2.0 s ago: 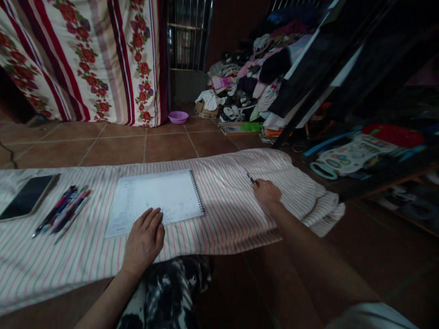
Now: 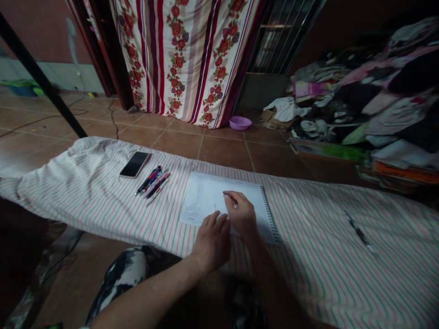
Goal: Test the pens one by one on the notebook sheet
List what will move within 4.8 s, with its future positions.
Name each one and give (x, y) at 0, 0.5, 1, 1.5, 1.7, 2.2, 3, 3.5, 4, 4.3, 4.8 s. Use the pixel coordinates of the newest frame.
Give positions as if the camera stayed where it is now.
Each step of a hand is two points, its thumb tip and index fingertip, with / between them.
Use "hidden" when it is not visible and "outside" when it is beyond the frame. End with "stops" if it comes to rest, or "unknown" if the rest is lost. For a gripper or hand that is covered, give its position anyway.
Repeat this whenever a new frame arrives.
left hand: (228, 238)/(233, 224) (227, 230)/(229, 227) (191, 196)/(192, 194) (155, 187)/(155, 185) (149, 187)/(149, 188) (148, 187)/(150, 185) (150, 189)/(152, 188) (149, 189)/(152, 188) (149, 188)/(152, 188) (148, 189)/(152, 189) (152, 189)/(153, 188)

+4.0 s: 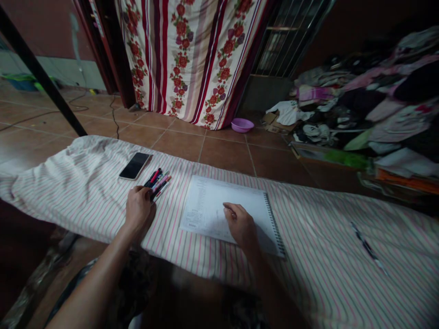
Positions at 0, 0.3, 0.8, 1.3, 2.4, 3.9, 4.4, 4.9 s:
black pen with rose-gold top: hidden hidden (158, 189) (158, 189) (159, 188) (161, 185) (186, 188) (212, 198)
left hand: (149, 191)/(152, 191) (147, 193)/(151, 192) (151, 193)/(153, 192) (153, 195)/(155, 195) (154, 196)/(155, 196) (154, 188)/(153, 187) (178, 187)/(175, 189) (205, 196)/(201, 195)
right hand: (227, 209)/(222, 205) (227, 209)/(222, 205) (227, 209)/(222, 205) (227, 209)/(222, 205) (227, 209)/(221, 205) (227, 209)/(222, 204) (226, 205)/(224, 199) (234, 199)/(228, 200)

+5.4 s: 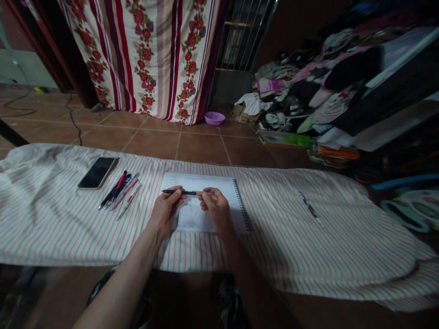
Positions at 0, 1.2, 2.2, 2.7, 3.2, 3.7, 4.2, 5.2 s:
black pen with rose-gold top: (183, 192) (190, 195) (197, 198) (197, 197) (183, 191) (184, 193) (186, 193) (198, 203)
left hand: (182, 191)/(181, 188) (195, 195)/(193, 190) (198, 204)/(201, 195) (199, 204)/(201, 194) (181, 192)/(182, 188) (178, 192)/(182, 189) (187, 193)/(188, 190) (198, 209)/(199, 202)
right hand: (202, 192)/(204, 192) (210, 190)/(208, 190) (216, 190)/(212, 188) (217, 190)/(213, 188) (205, 193)/(199, 190) (205, 193)/(199, 192) (205, 192)/(201, 193) (211, 191)/(205, 191)

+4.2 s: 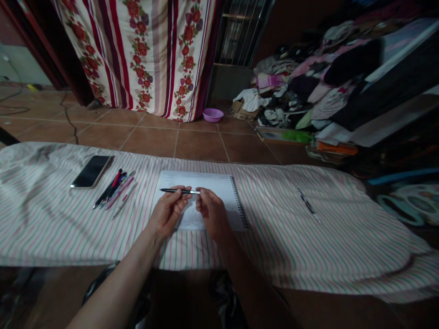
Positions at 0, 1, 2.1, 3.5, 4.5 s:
black pen with rose-gold top: (181, 191) (194, 201) stops
left hand: (183, 191)/(184, 188) (194, 207)/(196, 200) (194, 205)/(198, 208) (193, 204)/(195, 212) (190, 204)/(195, 208)

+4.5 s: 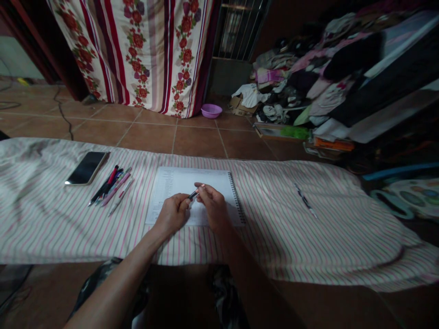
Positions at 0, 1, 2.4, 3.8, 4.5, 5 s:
right hand: (199, 186)/(194, 185) (198, 187)/(193, 188) (197, 188)/(193, 186) (198, 188)/(194, 195) stops

